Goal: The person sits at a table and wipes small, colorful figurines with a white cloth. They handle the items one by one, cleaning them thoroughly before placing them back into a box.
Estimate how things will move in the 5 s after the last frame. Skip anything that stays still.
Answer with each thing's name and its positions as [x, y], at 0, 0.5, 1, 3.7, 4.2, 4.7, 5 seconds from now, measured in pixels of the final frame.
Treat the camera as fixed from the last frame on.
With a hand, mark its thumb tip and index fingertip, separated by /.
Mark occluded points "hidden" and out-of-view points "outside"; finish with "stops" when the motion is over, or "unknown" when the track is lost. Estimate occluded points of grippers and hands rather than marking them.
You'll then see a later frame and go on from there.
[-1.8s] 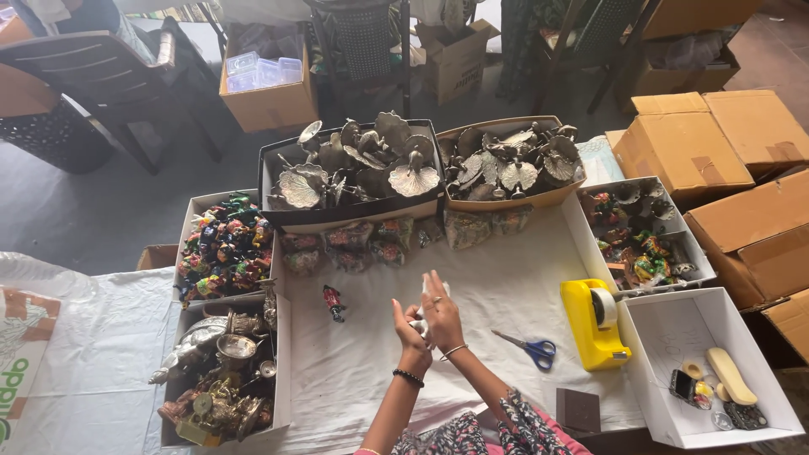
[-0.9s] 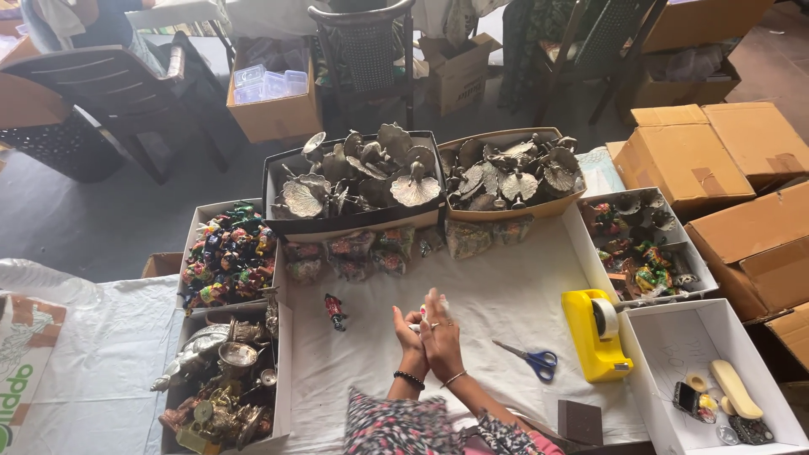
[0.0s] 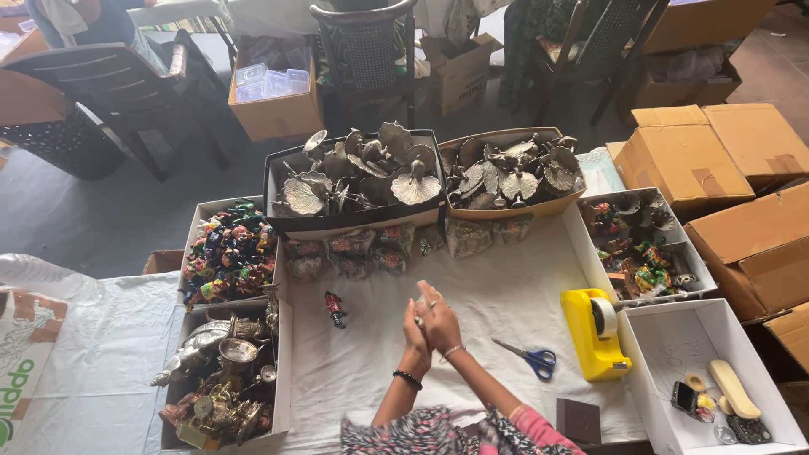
white cloth: [421, 315] [432, 326] [433, 368] hidden hidden [437, 369] [424, 373]
yellow and white figurine with red top: [420, 322] [424, 320] [382, 302] [359, 301] stops
dark blue and orange figurine: hidden hidden hidden [198, 248] [204, 248] [211, 248] [382, 320]
left hand: [409, 301]/[432, 302] [418, 303]/[410, 302] [381, 299]/[382, 296] [212, 248]/[197, 239] [214, 243]/[206, 241] [208, 237]/[215, 231] [373, 316]/[376, 310]
right hand: [417, 307]/[417, 285] [435, 313]/[425, 310] [433, 358]/[431, 356] unknown

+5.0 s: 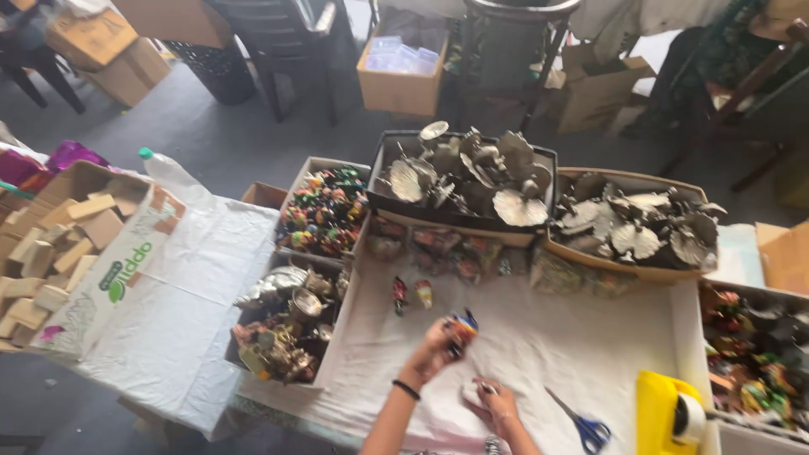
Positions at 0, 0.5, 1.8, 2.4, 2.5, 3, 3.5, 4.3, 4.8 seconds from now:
white cloth: [480, 396] [549, 404] [526, 327] [545, 340] [542, 334] [546, 332] hidden hidden [522, 337]
dark blue and orange figurine: [460, 332] [506, 366] [511, 349] [509, 349] [509, 349] [507, 350] hidden hidden [502, 355]
left hand: [454, 326]/[456, 320] [514, 349]/[509, 350] [507, 320]/[525, 321] [510, 321]/[530, 327] [511, 321]/[528, 327] [504, 328]/[519, 334] [506, 327]/[529, 334] [507, 329]/[526, 338] [481, 325]/[513, 341]
right hand: [479, 385]/[477, 377] [559, 392]/[556, 386] [526, 325]/[530, 304] [518, 330]/[526, 308] [516, 327]/[519, 304] [543, 328]/[534, 320] [507, 330]/[505, 317] [514, 331]/[513, 320] [524, 333]/[516, 333]

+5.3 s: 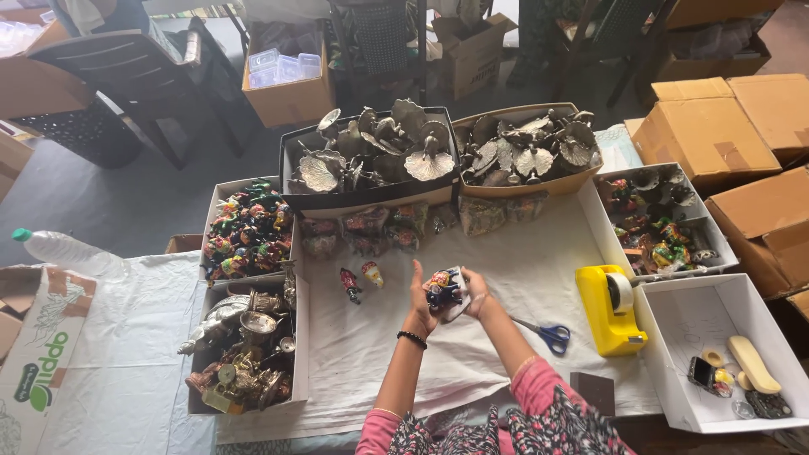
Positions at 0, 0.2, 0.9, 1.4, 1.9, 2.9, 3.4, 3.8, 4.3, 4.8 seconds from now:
white cloth: [456, 298] [450, 300] [450, 297] [436, 287] [458, 286] [459, 295] [454, 300] [458, 322] [450, 296] [449, 276]
left hand: [419, 263]/[452, 275] [444, 267]/[442, 275] [421, 265]/[430, 282] [416, 274]/[433, 289] [420, 275]/[434, 283] [430, 282]/[431, 283] [429, 282]/[429, 282] [440, 277]/[440, 279] [438, 290]/[443, 292] [432, 282]/[439, 275]
right hand: [458, 265]/[446, 274] [457, 266]/[443, 274] [454, 272]/[446, 273] [442, 296]/[432, 281] [458, 283]/[454, 276] [463, 298]/[450, 296] [458, 291]/[449, 287] [457, 301]/[450, 304] [450, 298]/[450, 286] [453, 284]/[448, 272]

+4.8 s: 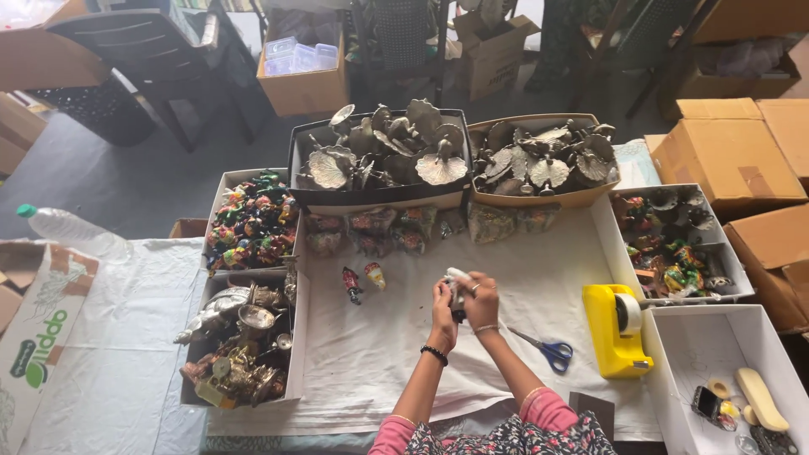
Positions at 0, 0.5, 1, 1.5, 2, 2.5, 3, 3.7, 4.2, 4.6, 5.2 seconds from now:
white cloth: [460, 281] [459, 280] [444, 291] [470, 286] [449, 299] [471, 293] [437, 306] [444, 305] [449, 296] [445, 288] [440, 299]
dark blue and orange figurine: [454, 301] [445, 296] [439, 285] [446, 298] [446, 307] [447, 315] [436, 310] hidden hidden [441, 313] [451, 287]
left hand: [441, 285]/[449, 279] [426, 281]/[442, 276] [416, 280]/[443, 274] [438, 286]/[443, 275] [457, 297]/[461, 283] [442, 305]/[444, 293] [435, 305]/[437, 296] [447, 305]/[453, 292] [447, 303]/[447, 287] [432, 299]/[436, 290] [437, 282]/[445, 274]
right hand: [463, 289]/[459, 277] [464, 284]/[470, 278] [445, 300]/[445, 289] [479, 281]/[478, 275] [451, 274]/[445, 272] [475, 278]/[474, 279] [441, 320]/[437, 302] [446, 290]/[442, 298] [456, 282]/[463, 286] [447, 302]/[453, 294] [437, 270]/[430, 269]

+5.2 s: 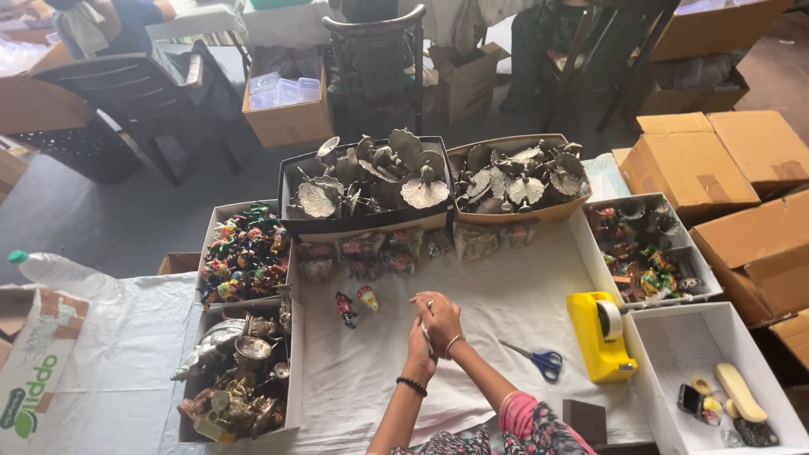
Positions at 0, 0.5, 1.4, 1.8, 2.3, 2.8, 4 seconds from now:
white cloth: [425, 331] [441, 314] [457, 303] [465, 311] [439, 308] [441, 319] [451, 365]
dark blue and orange figurine: [436, 317] [442, 295] [444, 315] [445, 317] [424, 320] [439, 336] [321, 342]
left hand: [421, 313]/[429, 304] [430, 293]/[440, 287] [431, 298]/[437, 299] [436, 302]/[442, 303] [403, 304]/[429, 301] [407, 307]/[443, 304] [329, 349]/[311, 332]
right hand: [420, 302]/[413, 301] [459, 288]/[450, 282] [461, 298]/[459, 288] [472, 300]/[472, 288] [439, 334]/[434, 316] [443, 292]/[431, 292] [446, 353]/[451, 361]

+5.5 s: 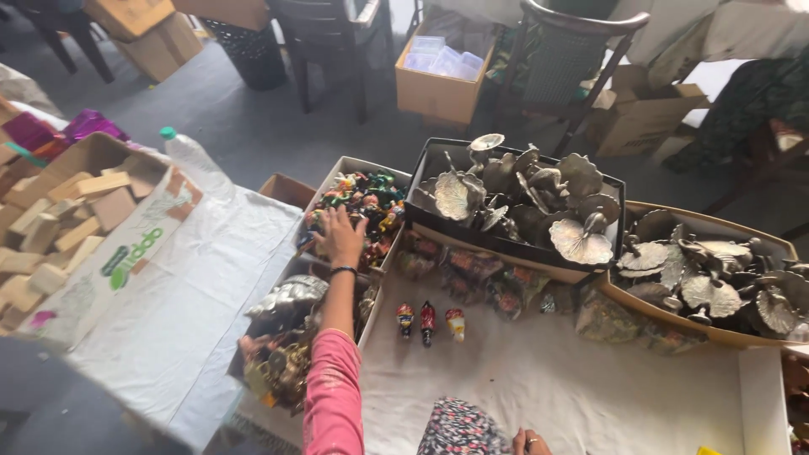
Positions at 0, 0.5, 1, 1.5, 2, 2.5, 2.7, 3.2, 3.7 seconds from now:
white cloth: hidden hidden hidden [514, 439] [517, 398] [527, 420] [533, 426] [532, 412] [512, 406]
small dark painted figurine: hidden [368, 193] [359, 192] [371, 225] [513, 392] [518, 418] [515, 416] [509, 411] [503, 405]
left hand: [366, 221]/[341, 204] [372, 197]/[366, 185] [362, 186]/[361, 181] [350, 201]/[366, 185] [514, 362]/[536, 355] [530, 376]/[546, 364] [536, 385]/[554, 371] [533, 386]/[542, 365] [507, 376]/[528, 368]

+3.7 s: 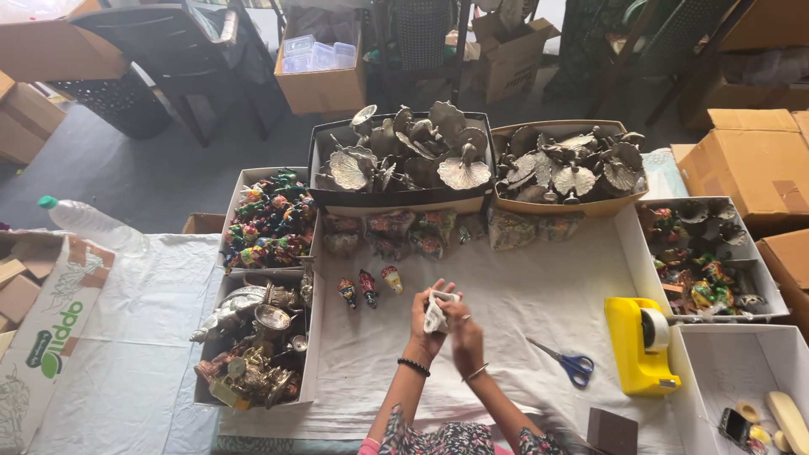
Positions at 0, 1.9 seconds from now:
white cloth: [437, 311] [441, 345]
small dark painted figurine: [434, 316] [439, 342]
left hand: [427, 291]/[445, 281] [435, 319]/[442, 327]

